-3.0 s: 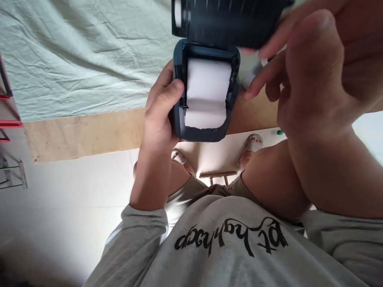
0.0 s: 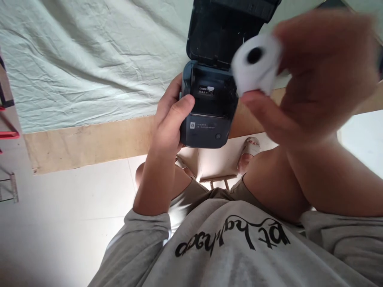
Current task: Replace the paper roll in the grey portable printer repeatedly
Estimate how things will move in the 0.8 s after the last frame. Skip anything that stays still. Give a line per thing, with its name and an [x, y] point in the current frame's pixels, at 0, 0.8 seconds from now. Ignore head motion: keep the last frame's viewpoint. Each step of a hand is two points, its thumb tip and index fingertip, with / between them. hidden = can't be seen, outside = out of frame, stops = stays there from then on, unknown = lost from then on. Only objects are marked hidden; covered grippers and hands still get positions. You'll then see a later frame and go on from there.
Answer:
thick paper roll with narrow core: [256, 67] [211, 109]
left hand: [189, 97]/[208, 81] [196, 135]/[181, 68]
right hand: [249, 96]/[255, 43] [254, 84]/[262, 41]

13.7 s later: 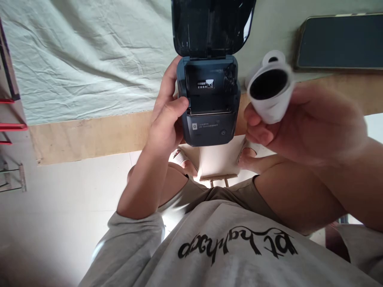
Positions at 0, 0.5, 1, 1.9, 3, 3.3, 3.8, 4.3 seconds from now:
grey portable printer: [208, 99] [209, 99] [206, 110] [208, 113] [210, 115] [213, 102] [213, 102] [208, 107]
thin paper roll with wide black core: hidden [278, 88] [222, 85] [209, 92] [212, 95] [217, 95] [228, 95] [243, 95]
left hand: [184, 95]/[190, 59] [185, 94]/[190, 60] [180, 95]/[190, 56] [186, 98]/[193, 64] [187, 105]/[198, 62] [187, 104]/[198, 62] [190, 103]/[198, 61] [198, 106]/[200, 59]

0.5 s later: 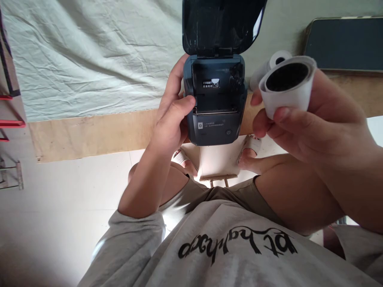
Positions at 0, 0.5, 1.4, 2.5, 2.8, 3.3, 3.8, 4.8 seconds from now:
grey portable printer: [215, 98] [212, 109] [214, 112] [216, 114] [219, 101] [219, 101] [214, 106] [215, 106]
thin paper roll with wide black core: [287, 88] [232, 84] [215, 91] [218, 94] [223, 94] [235, 94] [252, 94] [229, 78]
left hand: [193, 93]/[198, 59] [187, 94]/[197, 55] [193, 97]/[200, 62] [194, 104]/[205, 61] [194, 102]/[205, 60] [197, 101]/[206, 59] [205, 104]/[207, 58] [198, 114]/[201, 62]
right hand: [274, 119]/[266, 95] [236, 108]/[222, 63] [234, 74]/[237, 68] [223, 99]/[212, 86] unknown

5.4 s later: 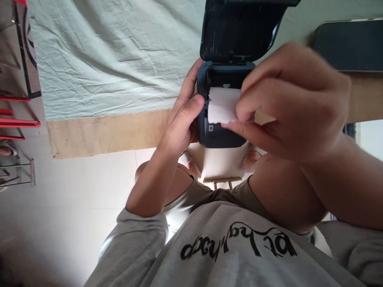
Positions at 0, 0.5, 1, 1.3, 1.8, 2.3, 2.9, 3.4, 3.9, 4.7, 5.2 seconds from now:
grey portable printer: [224, 102] [227, 101] [225, 99] [223, 97] [216, 92] [219, 88] [218, 99] [220, 99] [220, 98] [220, 97] [219, 101]
thin paper roll with wide black core: [224, 104] [228, 106] hidden hidden hidden [218, 96] [221, 97] hidden hidden hidden hidden
left hand: [194, 105]/[215, 64] [221, 132]/[206, 57] [210, 105]/[213, 81] [213, 95]/[215, 86] [178, 72]/[213, 76] [179, 66]/[213, 79] [196, 79]/[216, 82] [185, 75]/[214, 85] [179, 75]/[216, 77] [187, 74]/[214, 77] [200, 92]/[214, 81]

